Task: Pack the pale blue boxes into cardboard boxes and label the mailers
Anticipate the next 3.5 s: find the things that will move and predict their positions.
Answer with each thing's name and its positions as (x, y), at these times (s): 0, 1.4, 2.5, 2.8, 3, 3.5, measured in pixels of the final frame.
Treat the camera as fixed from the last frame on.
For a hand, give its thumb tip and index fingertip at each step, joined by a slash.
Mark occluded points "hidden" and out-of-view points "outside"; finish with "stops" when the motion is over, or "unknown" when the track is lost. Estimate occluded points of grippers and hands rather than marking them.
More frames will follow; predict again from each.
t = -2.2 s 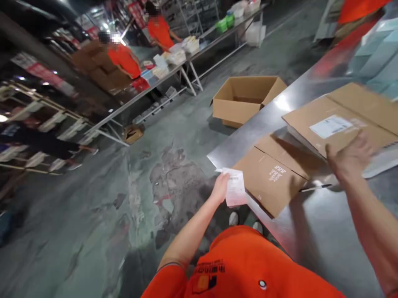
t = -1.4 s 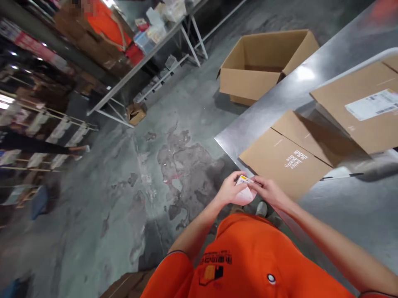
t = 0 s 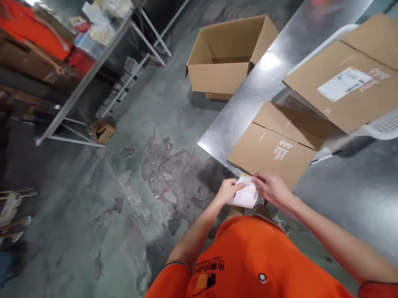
flattened cardboard box: (280, 147) (271, 162) (360, 73) stops
flattened cardboard box: hidden hidden (278, 145) (278, 145) (278, 145) (271, 153)
strip of white shipping labels: (246, 193) (215, 181) (249, 194) (235, 195) (226, 191) (235, 177)
white shipping label: (246, 182) (261, 167) (341, 83) stops
white shipping label: hidden (214, 170) (253, 185) (267, 154) (264, 150) (264, 158)
left hand: (245, 184)/(238, 189) (211, 184)/(213, 181) (253, 174)/(246, 180) (234, 188)/(229, 195) (227, 183)/(226, 186) (230, 173)/(232, 174)
right hand: (256, 175)/(256, 179) (317, 191)/(326, 178) (262, 170)/(262, 174) (271, 152)/(280, 141) (258, 151)/(267, 140) (292, 179)/(297, 178)

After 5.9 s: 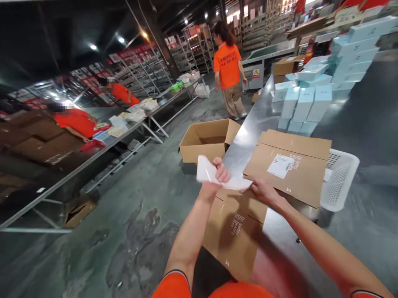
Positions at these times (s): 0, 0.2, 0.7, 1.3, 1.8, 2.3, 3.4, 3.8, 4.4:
strip of white shipping labels: (218, 175) (226, 200) (215, 231) (224, 238) (226, 225) (229, 217) (245, 205) (243, 222) (244, 225)
left hand: (208, 152)/(219, 163) (216, 172)/(218, 177) (226, 220)/(225, 222) (230, 219)/(221, 225) (230, 220)/(231, 218) (228, 203)/(227, 208) (209, 221)/(207, 230) (240, 212)/(241, 213) (245, 212)/(244, 213)

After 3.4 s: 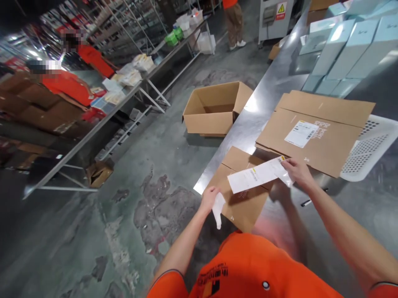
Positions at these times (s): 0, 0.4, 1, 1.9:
strip of white shipping labels: (259, 175) (257, 189) (258, 192) (261, 192)
left hand: (222, 187)/(219, 195) (255, 180)/(255, 181) (259, 180)/(258, 181) (274, 173)/(267, 181)
right hand: (276, 161)/(279, 167) (264, 171)/(263, 178) (275, 182)/(274, 185) (273, 174)/(273, 180)

